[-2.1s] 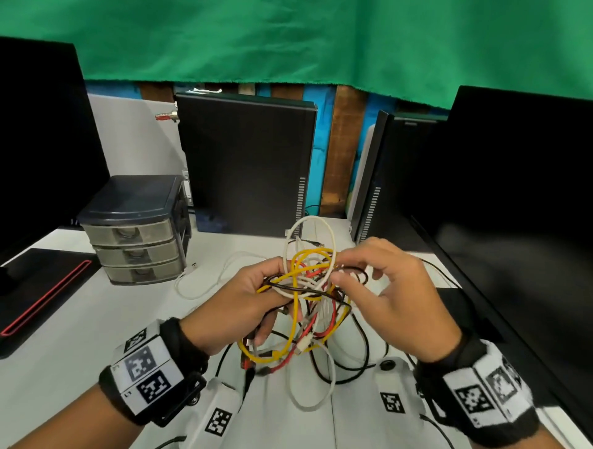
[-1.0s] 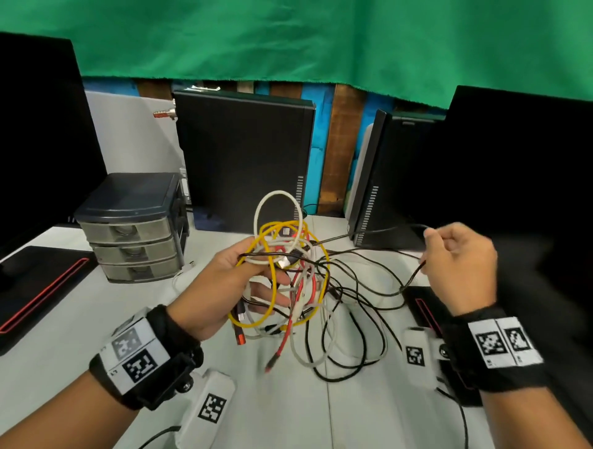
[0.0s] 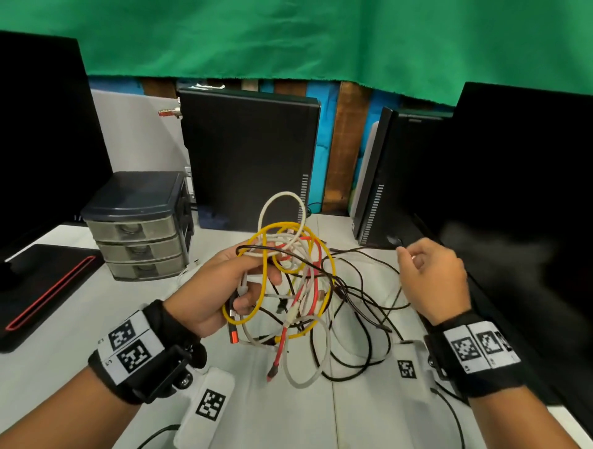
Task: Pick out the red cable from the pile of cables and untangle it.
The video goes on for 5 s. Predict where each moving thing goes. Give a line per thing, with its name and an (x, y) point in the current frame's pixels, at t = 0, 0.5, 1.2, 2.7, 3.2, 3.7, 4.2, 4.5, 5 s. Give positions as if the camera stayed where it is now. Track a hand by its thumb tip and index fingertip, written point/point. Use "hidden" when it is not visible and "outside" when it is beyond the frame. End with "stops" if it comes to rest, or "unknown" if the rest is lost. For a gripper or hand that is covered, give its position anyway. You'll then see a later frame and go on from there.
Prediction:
red cable: (298, 298) (299, 305) (296, 301) (300, 273) (277, 271) (247, 274) (232, 273) (244, 277) (263, 285)
yellow cable: (283, 273) (276, 271) (288, 278) (296, 316) (287, 293) (258, 294) (254, 288) (270, 291) (276, 303)
white cable: (292, 282) (280, 259) (285, 260) (266, 349) (257, 333) (226, 331) (231, 324) (248, 328) (254, 342)
second white cable: (284, 227) (278, 221) (276, 227) (303, 297) (296, 296) (248, 297) (243, 291) (261, 290) (260, 309)
thin black cable: (338, 268) (311, 249) (309, 246) (330, 254) (331, 213) (323, 220) (348, 171) (309, 230) (271, 266)
left hand: (267, 251)/(286, 261) (274, 250)/(293, 241) (282, 269)/(309, 253) (287, 290)/(299, 268) (285, 262)/(271, 285) (253, 270)/(243, 283) (247, 259)/(234, 276) (259, 267)/(261, 266) (260, 286)/(277, 265)
right hand: (402, 246)/(406, 257) (326, 267)/(323, 274) (329, 268)/(324, 270) (354, 247)/(348, 254) (363, 169)/(365, 177) (345, 220)/(370, 206) (413, 130)/(429, 144) (332, 249)/(334, 235) (285, 218)/(296, 160)

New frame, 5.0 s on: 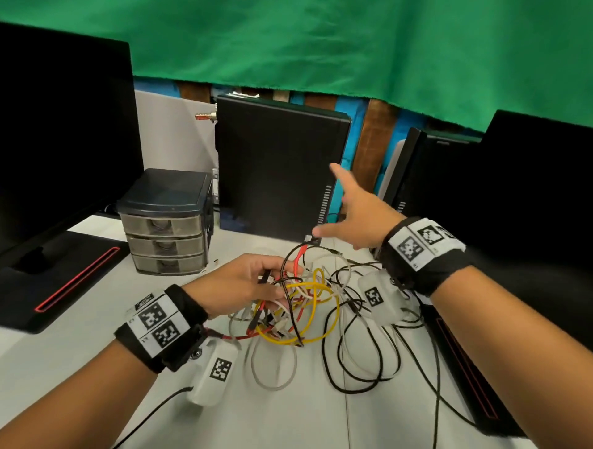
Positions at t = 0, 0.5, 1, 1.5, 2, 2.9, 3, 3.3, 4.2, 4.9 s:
red cable: (287, 292) (279, 292) (279, 282) (267, 286) (270, 292) (289, 279) (288, 276) (293, 281) (290, 280) (280, 297)
yellow cable: (298, 310) (302, 291) (297, 263) (284, 243) (282, 247) (291, 240) (290, 237) (291, 241) (299, 245) (286, 299)
white cable: (275, 347) (274, 333) (272, 300) (276, 258) (276, 268) (279, 256) (278, 253) (280, 256) (288, 256) (275, 325)
second white cable: (283, 315) (288, 301) (297, 249) (280, 230) (277, 236) (286, 223) (285, 221) (285, 223) (289, 214) (289, 288)
thin black cable: (296, 273) (295, 245) (297, 230) (286, 248) (291, 259) (309, 227) (311, 226) (310, 229) (313, 232) (294, 256)
left hand: (284, 292)/(302, 273) (285, 272)/(300, 265) (276, 237)/(277, 248) (258, 216)/(261, 234) (258, 222)/(259, 236) (255, 213)/(278, 224) (254, 213)/(277, 221) (259, 211)/(278, 224) (266, 221)/(281, 228) (280, 247)/(302, 232)
right hand: (313, 228)/(327, 172) (297, 203)/(308, 210) (320, 181)/(320, 173) (290, 264)/(289, 262) (300, 261)/(299, 271) (336, 243)/(332, 244) (339, 242)/(334, 242) (336, 240)/(333, 243) (346, 238)/(342, 250) (297, 222)/(299, 233)

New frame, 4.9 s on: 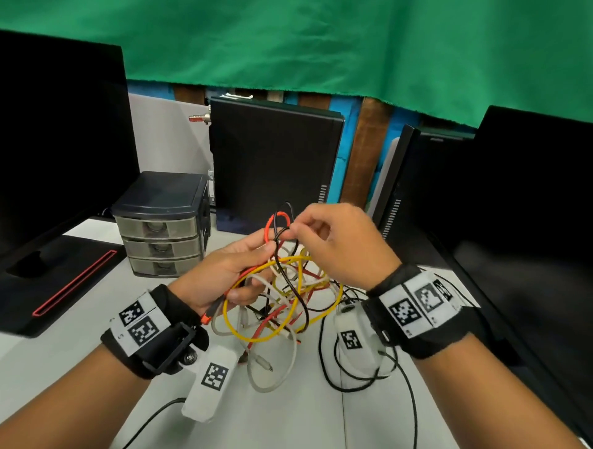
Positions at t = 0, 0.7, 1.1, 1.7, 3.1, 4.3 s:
red cable: (273, 296) (267, 303) (250, 297) (257, 289) (227, 266) (208, 240)
yellow cable: (280, 298) (286, 304) (264, 294) (264, 262) (226, 231) (207, 220)
white cable: (269, 324) (268, 326) (253, 311) (267, 279) (212, 244) (204, 222)
second white cable: (283, 287) (294, 283) (264, 282) (269, 265) (218, 234) (211, 207)
thin black cable: (287, 255) (291, 245) (318, 189) (295, 269) (341, 216) (367, 225)
left hand: (273, 246)/(295, 230) (281, 249)/(282, 267) (258, 241)/(257, 257) (240, 227)/(250, 229) (179, 190)/(197, 200) (180, 169)/(197, 180)
right hand: (289, 221)/(292, 232) (314, 221)/(327, 227) (420, 137)/(420, 152) (323, 279)/(315, 284) (421, 225)/(415, 229) (406, 160)/(424, 153)

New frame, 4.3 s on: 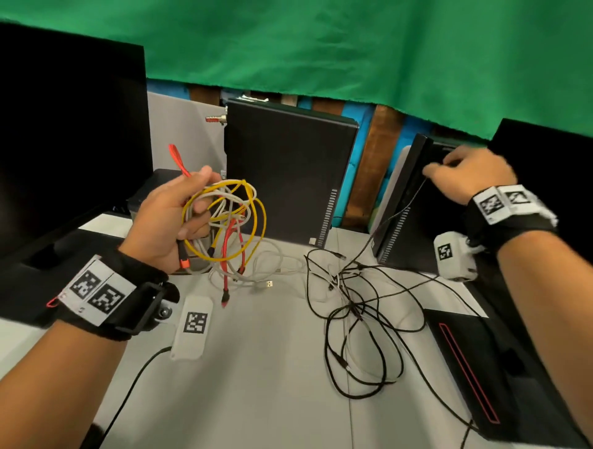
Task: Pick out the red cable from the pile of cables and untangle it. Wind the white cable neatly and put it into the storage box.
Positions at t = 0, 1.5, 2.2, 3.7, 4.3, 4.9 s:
red cable: (227, 241) (263, 269) (242, 243) (275, 268) (275, 259) (253, 263)
yellow cable: (227, 220) (280, 238) (275, 221) (292, 237) (375, 168) (462, 108)
white cable: (224, 222) (253, 233) (222, 211) (257, 231) (248, 254) (220, 251)
second white cable: (232, 208) (250, 205) (231, 202) (266, 226) (279, 222) (231, 249)
thin black cable: (380, 231) (335, 301) stops
left hand: (204, 170)/(220, 181) (275, 218)/(273, 212) (214, 187)/(235, 191) (274, 231)/(277, 206) (253, 230)/(264, 224) (223, 222)/(232, 221)
right hand: (421, 169)/(438, 163) (277, 226)/(269, 220) (295, 232)/(290, 236) (285, 206)/(280, 200) (404, 135)/(411, 139) (553, 47)/(551, 48)

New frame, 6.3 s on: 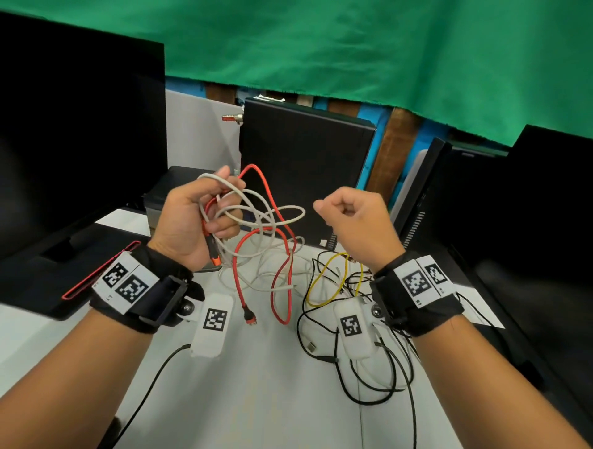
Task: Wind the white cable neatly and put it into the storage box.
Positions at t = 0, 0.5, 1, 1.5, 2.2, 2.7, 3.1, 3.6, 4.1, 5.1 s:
red cable: (267, 243) (275, 265) (289, 241) (283, 276) (281, 268) (280, 303) (266, 320) (262, 318) (311, 248) (480, 146)
white cable: (246, 222) (251, 233) (256, 218) (274, 234) (253, 255) (221, 262) (227, 265) (227, 262) (323, 178) (318, 191)
second white cable: (269, 220) (266, 223) (356, 179) (284, 230) (327, 203) (373, 203) (447, 181) (479, 190) (422, 331) (422, 331)
left hand: (228, 171)/(241, 188) (245, 178)/(273, 195) (231, 169)/(266, 198) (263, 195)/(267, 215) (251, 199)/(253, 218) (211, 197)/(219, 218) (224, 205)/(225, 229) (230, 202)/(241, 203) (341, 93)/(349, 90) (249, 165)/(246, 178)
right hand: (317, 201)/(318, 212) (274, 223)/(273, 214) (389, 152)/(382, 159) (336, 188)/(341, 182) (374, 169)/(370, 176) (469, 105)/(460, 120) unknown

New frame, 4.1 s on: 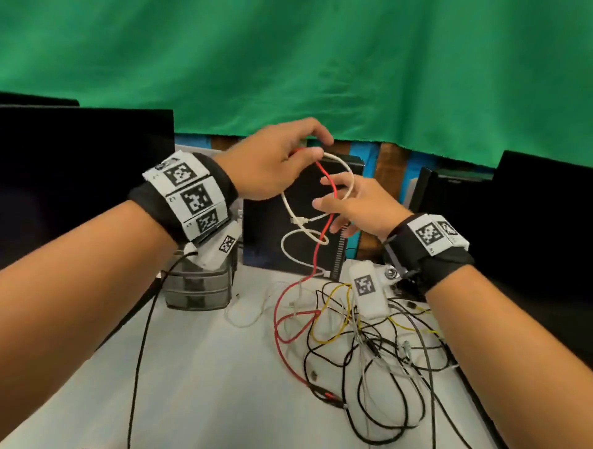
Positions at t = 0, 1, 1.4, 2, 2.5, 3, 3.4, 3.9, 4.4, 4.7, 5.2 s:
red cable: (304, 282) (457, 176) (432, 211) (400, 255) (378, 285) (404, 312) (365, 314) (411, 339) (448, 257) (440, 315) (430, 331)
white cable: (310, 218) (314, 226) (309, 245) (301, 277) (294, 305) (342, 324) (348, 293) (336, 268) (279, 250) (264, 275) (328, 300)
left hand: (318, 146)/(326, 142) (249, 207)/(246, 219) unknown
right hand: (314, 201)/(319, 185) (553, 77)/(554, 81) unknown

